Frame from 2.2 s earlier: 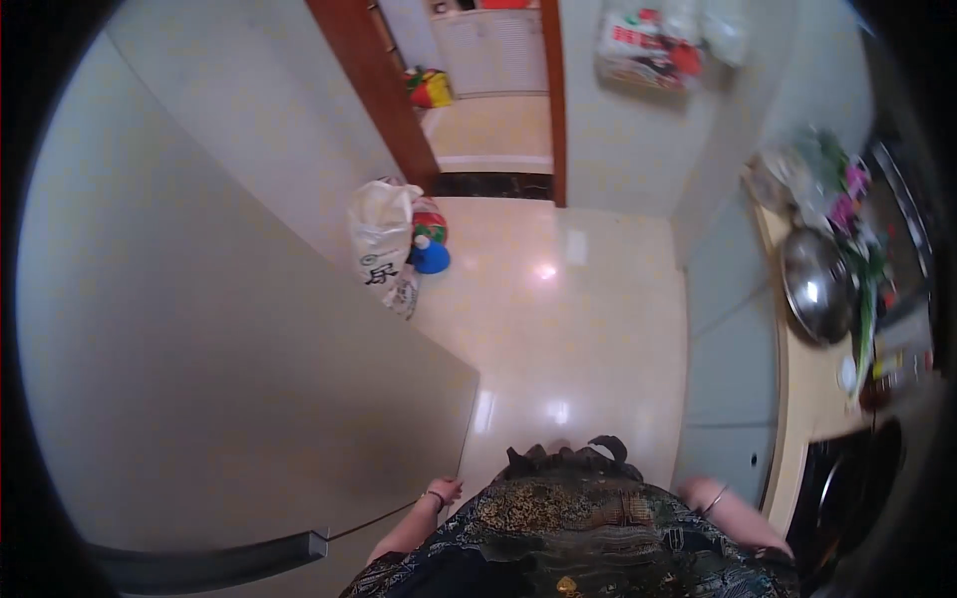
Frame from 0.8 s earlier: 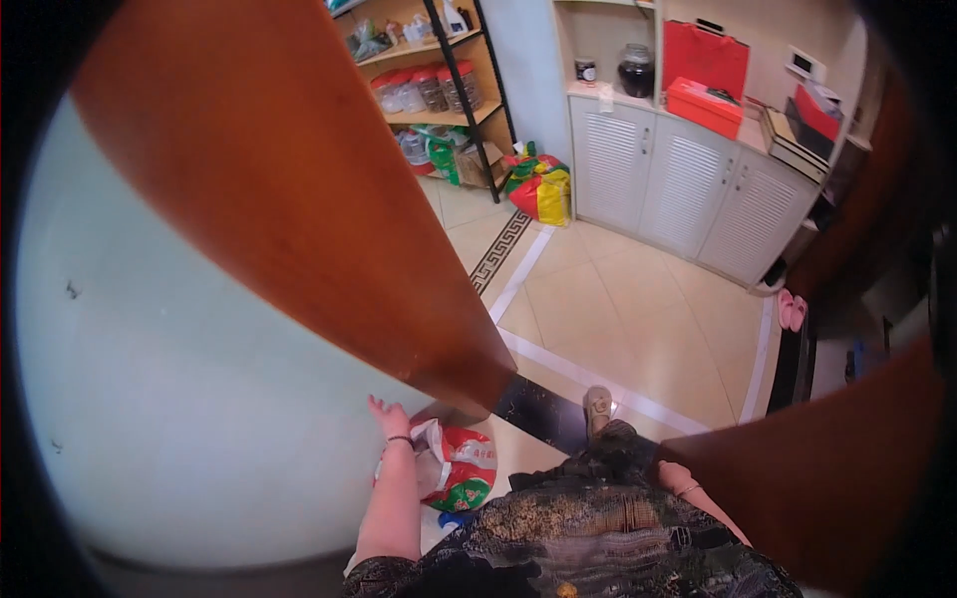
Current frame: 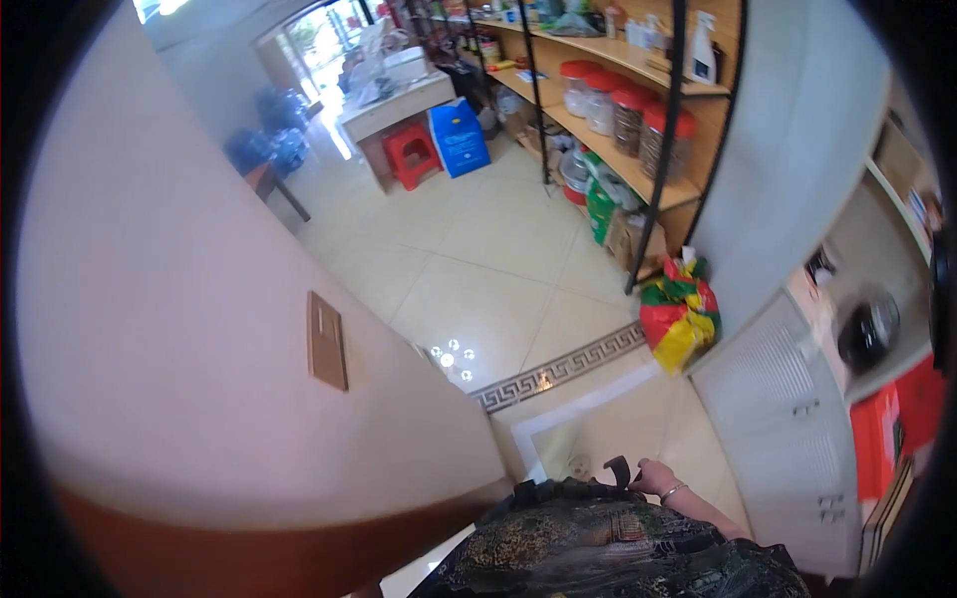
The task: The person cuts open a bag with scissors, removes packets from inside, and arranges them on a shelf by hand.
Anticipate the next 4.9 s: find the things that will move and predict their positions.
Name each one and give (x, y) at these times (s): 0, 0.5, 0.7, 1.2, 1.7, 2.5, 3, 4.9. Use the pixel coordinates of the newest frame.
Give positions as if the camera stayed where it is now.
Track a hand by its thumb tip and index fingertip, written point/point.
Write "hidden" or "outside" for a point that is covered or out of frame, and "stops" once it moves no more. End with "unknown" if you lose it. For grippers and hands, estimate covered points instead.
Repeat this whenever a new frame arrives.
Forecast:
small black plastic case: (636, 480) (625, 335) (589, 272) (504, 207) (462, 166) (399, 102) (387, 101) (387, 101)
metal scissors: hidden hidden hidden hidden (409, 93) (409, 93) (406, 94) (440, 122)
left hand: (378, 518)/(375, 516) (477, 439)/(480, 442) (478, 418)/(483, 423) (444, 354)/(447, 360) (380, 267)/(383, 269) (378, 227)/(379, 230) (369, 188)/(370, 192) (367, 195)/(368, 199)
right hand: (630, 490)/(643, 469) (629, 337)/(645, 337) (594, 277)/(606, 276) (508, 214)/(522, 214) (466, 173)/(476, 171) (403, 106)/(412, 104) (408, 98)/(411, 95) (438, 123)/(442, 125)

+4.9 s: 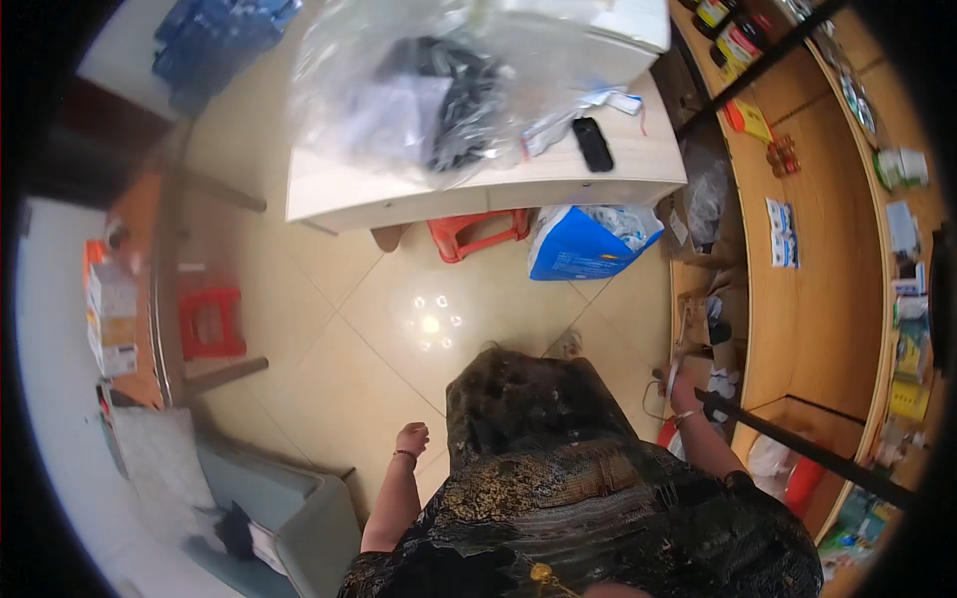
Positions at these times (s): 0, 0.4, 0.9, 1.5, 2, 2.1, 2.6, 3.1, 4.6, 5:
metal scissors: (668, 383) (644, 362) (605, 375) (558, 361) (586, 322) (593, 315) (570, 317) (545, 346) (542, 313) (598, 345)
small round white stool: hidden hidden hidden hidden hidden hidden hidden hidden (477, 233) (532, 279)
left hand: (424, 427)/(425, 425) (474, 321)/(469, 312) (519, 221)/(513, 222) (486, 222)/(478, 223) (472, 209)/(462, 210) (473, 206)/(463, 207) (471, 193)/(460, 197) (454, 199)/(465, 213) (440, 283)/(442, 286) (521, 325)/(508, 321)
right hand: (664, 361)/(664, 372) (632, 371)/(636, 383) (593, 381)/(595, 393) (552, 376)/(555, 379) (569, 330)/(573, 332) (572, 322)/(574, 326) (559, 320)/(559, 327) (535, 353)/(534, 359) (531, 321)/(536, 330) (587, 346)/(590, 353)

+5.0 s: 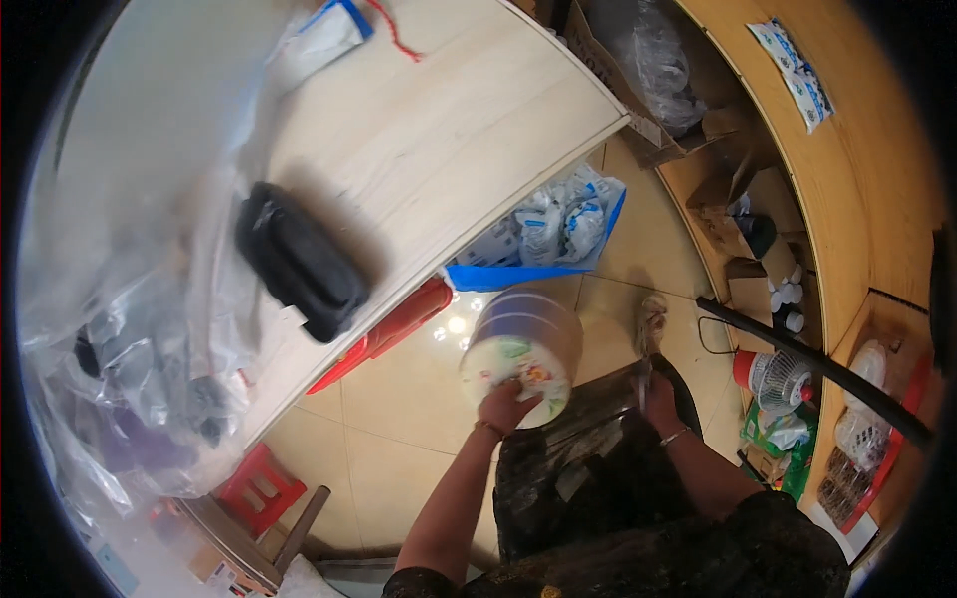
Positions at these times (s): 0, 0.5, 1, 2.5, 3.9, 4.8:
metal scissors: (644, 374) (662, 384) (724, 356) (592, 336) (753, 252) (841, 297)
small round white stool: (520, 359) (581, 344) (597, 340) (579, 335) hidden hidden
left hand: (538, 400)/(520, 396) (597, 392)/(576, 372) (537, 469)/(524, 472) (572, 378)/(566, 360) (567, 307)/(560, 299) (538, 288)/(535, 280)
right hand: (632, 379)/(638, 382) (660, 389)/(665, 382) (725, 378)/(725, 361) (613, 384)/(601, 375) (747, 281)/(756, 266) (802, 244)/(809, 238)

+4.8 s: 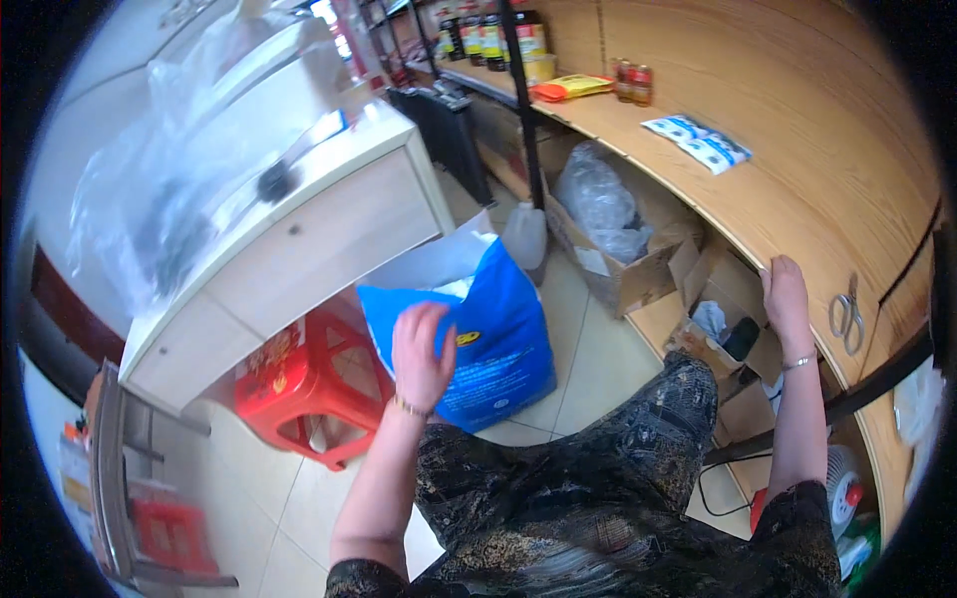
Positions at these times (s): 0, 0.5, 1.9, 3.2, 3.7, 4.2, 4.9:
large blue and white sack: (471, 332) (451, 341) (423, 325) stops
blue and white salt packet: hidden hidden (472, 278) (509, 277) (521, 289) (494, 284) (515, 276)
left hand: (454, 334)/(446, 312) (484, 385)/(486, 377) (440, 275)/(459, 262) (484, 303)/(494, 288) (511, 311)/(516, 291) (496, 300)/(499, 286) (472, 269)/(486, 272)
right hand: (762, 274)/(768, 267) (476, 368)/(471, 364) (515, 293)/(515, 292) (547, 274)/(537, 279) (545, 270)/(540, 284) (552, 278)/(539, 288) (560, 251)/(563, 266)

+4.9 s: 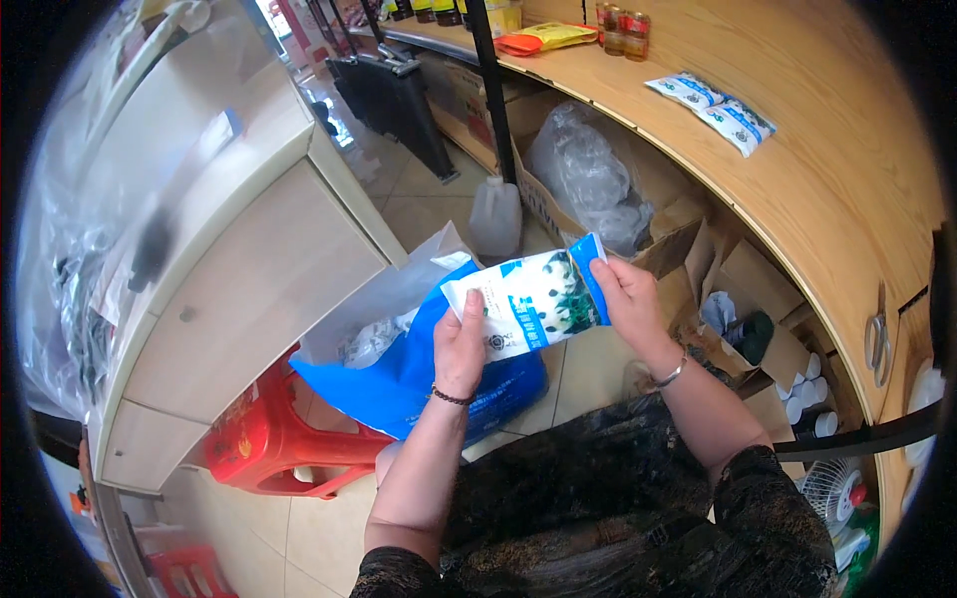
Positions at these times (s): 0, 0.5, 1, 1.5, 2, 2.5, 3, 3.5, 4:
blue and white salt packet: (531, 300) (544, 293) (561, 282) (539, 355) (571, 362) (682, 339) (683, 304) (653, 330) (613, 298)
left hand: (472, 293)/(488, 290) (474, 383)/(468, 369) (336, 443)/(329, 436) (534, 407)/(489, 347) (555, 361)/(539, 315) (653, 330)/(660, 303) (636, 360)/(641, 306) (630, 354)/(637, 327) (597, 314)/(600, 290)
right hand: (593, 267)/(594, 284) (577, 286)/(568, 276) (600, 272)/(585, 261) (599, 308)/(554, 308) (629, 372)/(615, 353) (695, 346)/(691, 329) (701, 315)/(691, 306) (673, 330)/(660, 324) (634, 348)/(615, 341)

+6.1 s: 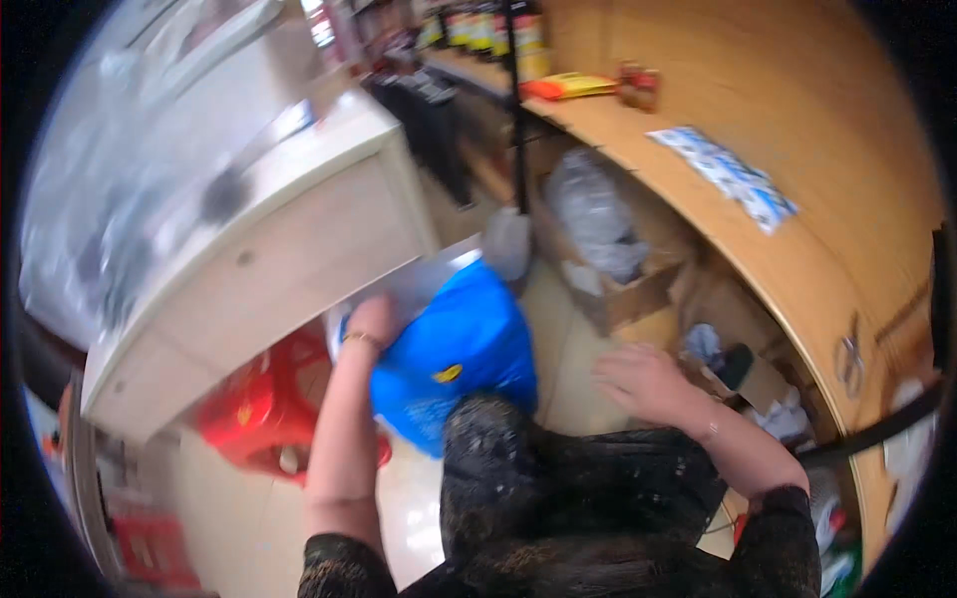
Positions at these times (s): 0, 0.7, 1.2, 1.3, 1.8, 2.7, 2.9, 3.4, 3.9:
pair of blue and white salt packets: (706, 158) (698, 155) (683, 121) (634, 106) (267, 145) (279, 153) stops
blue and white salt packet: hidden hidden hidden hidden hidden (367, 343) (298, 305) (621, 324) (592, 332)
left hand: (402, 314)/(394, 302) (402, 356)/(385, 314) (433, 342)/(400, 299) (427, 346)/(394, 303) (438, 336)/(406, 298) (391, 354)/(380, 328) (348, 328)/(296, 307) (606, 334)/(592, 279) (555, 299)/(570, 295)
right hand: (605, 379)/(605, 366) (678, 162)/(681, 162) (696, 72)/(709, 84) (651, 49)/(670, 62) (292, 90)/(289, 88) (573, 411)/(572, 408) (602, 413)/(597, 404) (641, 332)/(632, 304) (613, 347)/(622, 310)

